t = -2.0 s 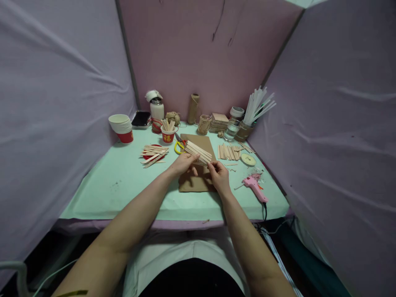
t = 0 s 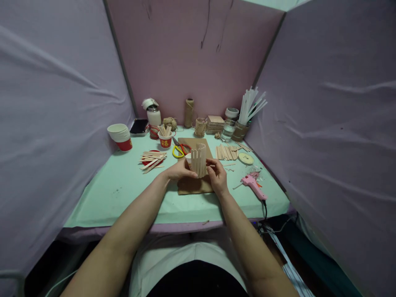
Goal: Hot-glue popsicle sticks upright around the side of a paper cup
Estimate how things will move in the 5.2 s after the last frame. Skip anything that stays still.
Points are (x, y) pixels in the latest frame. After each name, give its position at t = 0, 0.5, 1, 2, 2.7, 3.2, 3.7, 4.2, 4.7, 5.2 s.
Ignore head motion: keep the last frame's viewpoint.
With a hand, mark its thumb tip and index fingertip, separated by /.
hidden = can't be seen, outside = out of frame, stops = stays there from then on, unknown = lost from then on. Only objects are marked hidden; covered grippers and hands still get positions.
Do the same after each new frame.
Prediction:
paper cup with popsicle sticks on its side: (197, 163) (193, 153) (188, 154) (201, 166) (203, 166) (206, 167) (209, 166) (205, 167) stops
left hand: (199, 177)/(204, 162) (188, 155)/(198, 157) (180, 156)/(195, 156) (203, 177)/(197, 154) (203, 180)/(199, 155) (208, 179)/(204, 158) (206, 179)/(207, 159) (204, 178)/(205, 158) stops
right hand: (208, 166)/(206, 160) (212, 164)/(217, 153) (209, 165)/(210, 157) (197, 172)/(204, 158) (203, 176)/(215, 158) (208, 172)/(213, 158) (206, 174)/(211, 158) (201, 176)/(211, 159) (216, 170)/(225, 156) (231, 146)/(231, 148)

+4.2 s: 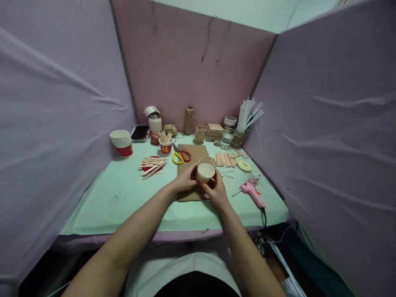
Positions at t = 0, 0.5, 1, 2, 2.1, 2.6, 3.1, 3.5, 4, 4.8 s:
pink hot glue gun: (252, 193) (252, 193) (252, 193) (252, 193) (252, 193) (252, 193) (252, 193) (250, 189) (250, 187) (227, 198)
wooden popsicle stick: hidden hidden hidden (224, 147) (229, 152) (202, 185) (195, 180) (191, 178) (194, 180) (196, 189)
left hand: (204, 185)/(205, 165) (205, 187)/(204, 164) (204, 185)/(203, 163) (205, 184)/(201, 162) (204, 182)/(198, 159) (204, 187)/(202, 186) (198, 182)/(197, 182) (194, 178)/(193, 179) (198, 180)/(197, 180) (199, 189)/(200, 188)
right hand: (201, 183)/(210, 165) (216, 177)/(225, 163) (230, 153)/(230, 155) (224, 154)/(222, 155) (227, 160)/(225, 160) (206, 188)/(204, 190) (212, 189)/(211, 185) (247, 192)/(253, 186) (249, 189)/(252, 186) (232, 203)/(220, 207)

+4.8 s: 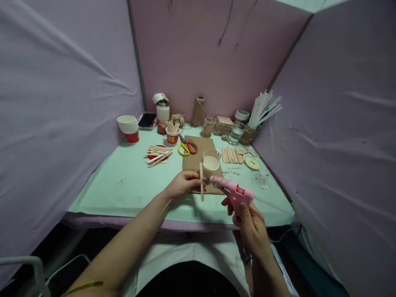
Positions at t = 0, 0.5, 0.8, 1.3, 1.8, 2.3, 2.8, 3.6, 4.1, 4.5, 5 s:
pink hot glue gun: (236, 195) (235, 194) (235, 194) (235, 195) (233, 197) (232, 199) (238, 200) (254, 191) stops
wooden popsicle stick: (202, 181) (202, 183) (202, 183) (201, 180) (199, 176) (197, 173) (195, 172) (207, 177) (212, 170) (209, 165) (212, 165)
left hand: (204, 182)/(205, 182) (205, 183)/(204, 184) (205, 183)/(204, 183) (205, 181)/(204, 180) (202, 176)/(202, 175) (199, 173)/(199, 172) (197, 171)/(197, 170) (206, 182)/(209, 181) (199, 170)/(197, 150) (197, 165)/(209, 158) (207, 168)/(211, 167)
right hand: (239, 200)/(225, 202) (238, 202)/(226, 207) (238, 201)/(227, 208) (237, 203)/(228, 210) (236, 205)/(228, 214) (236, 208)/(229, 218) (241, 207)/(234, 214) (220, 179)/(222, 179) (215, 170)/(215, 173) (209, 166)/(209, 169) (213, 165)/(214, 169)

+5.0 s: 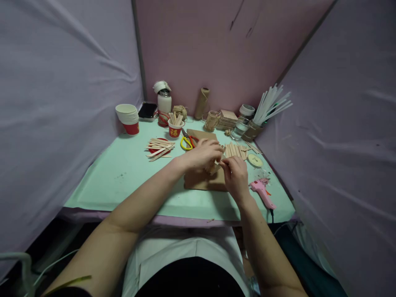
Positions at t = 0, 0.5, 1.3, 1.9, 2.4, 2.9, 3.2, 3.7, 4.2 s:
paper cup with popsicle sticks on its side: (212, 164) (212, 164) (212, 164) (212, 164) (213, 163) (213, 163) (214, 163) (215, 163) (220, 153)
left hand: (212, 164)/(217, 163) (211, 165)/(215, 161) (214, 162)/(214, 162) (216, 164)/(214, 163) (215, 164)/(215, 163) (215, 164)/(215, 164) (215, 164)/(216, 163) (215, 165)/(221, 160) (215, 170)/(212, 146)
right hand: (220, 162)/(220, 166) (219, 164)/(218, 166) (218, 162)/(217, 164) (218, 163)/(216, 163) (215, 168)/(217, 161) (213, 167)/(214, 165) (218, 167)/(220, 157) (213, 170)/(215, 166) (219, 161)/(221, 162)

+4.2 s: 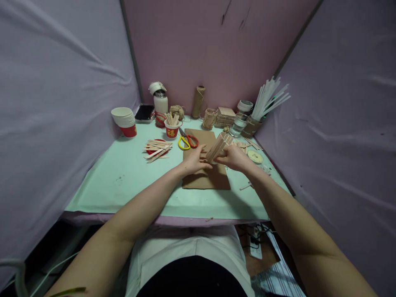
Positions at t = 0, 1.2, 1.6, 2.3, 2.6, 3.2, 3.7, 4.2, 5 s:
paper cup with popsicle sticks on its side: (217, 151) (217, 150) (218, 151) (213, 154) (214, 158) stops
wooden popsicle stick: hidden hidden hidden hidden hidden hidden (225, 143) (245, 165) (229, 191)
left hand: (213, 168)/(209, 145) (214, 167)/(213, 153) (213, 167)/(213, 153) (213, 170)/(212, 149) (214, 173)/(211, 149) (211, 167)/(208, 143) (204, 153)/(200, 139) (205, 167)/(209, 164) (224, 193)/(225, 191)
right hand: (216, 159)/(219, 160) (215, 158)/(221, 159) (216, 156)/(226, 160) (210, 161)/(211, 165) (230, 154)/(229, 157) (233, 148)/(232, 149) (228, 150)/(227, 147) (259, 169)/(256, 172) (236, 188)/(235, 186)

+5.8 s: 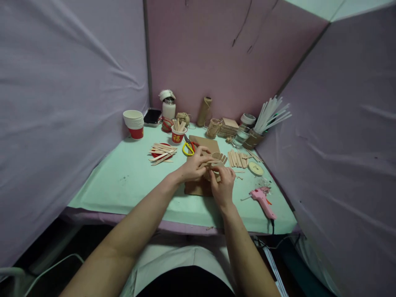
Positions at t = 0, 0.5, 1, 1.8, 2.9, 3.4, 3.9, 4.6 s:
paper cup with popsicle sticks on its side: (212, 169) (211, 170) (210, 169) (211, 174) (213, 173) (213, 173) (214, 173) (216, 162)
wooden popsicle stick: (212, 162) (213, 164) (215, 165) (221, 169) (225, 172) (225, 171) (226, 172) (218, 166)
left hand: (207, 167)/(217, 162) (211, 165)/(214, 167) (212, 166)/(215, 167) (213, 168)/(214, 172) (214, 169)/(215, 171) (216, 169)/(215, 171) (217, 172)/(216, 172) (217, 162)/(213, 159)
right hand: (211, 170)/(210, 170) (212, 170)/(211, 173) (212, 173)/(213, 171) (218, 171)/(217, 170) (220, 171)/(220, 174) (221, 171)/(221, 173) (222, 170)/(223, 171) (226, 176)/(224, 178)

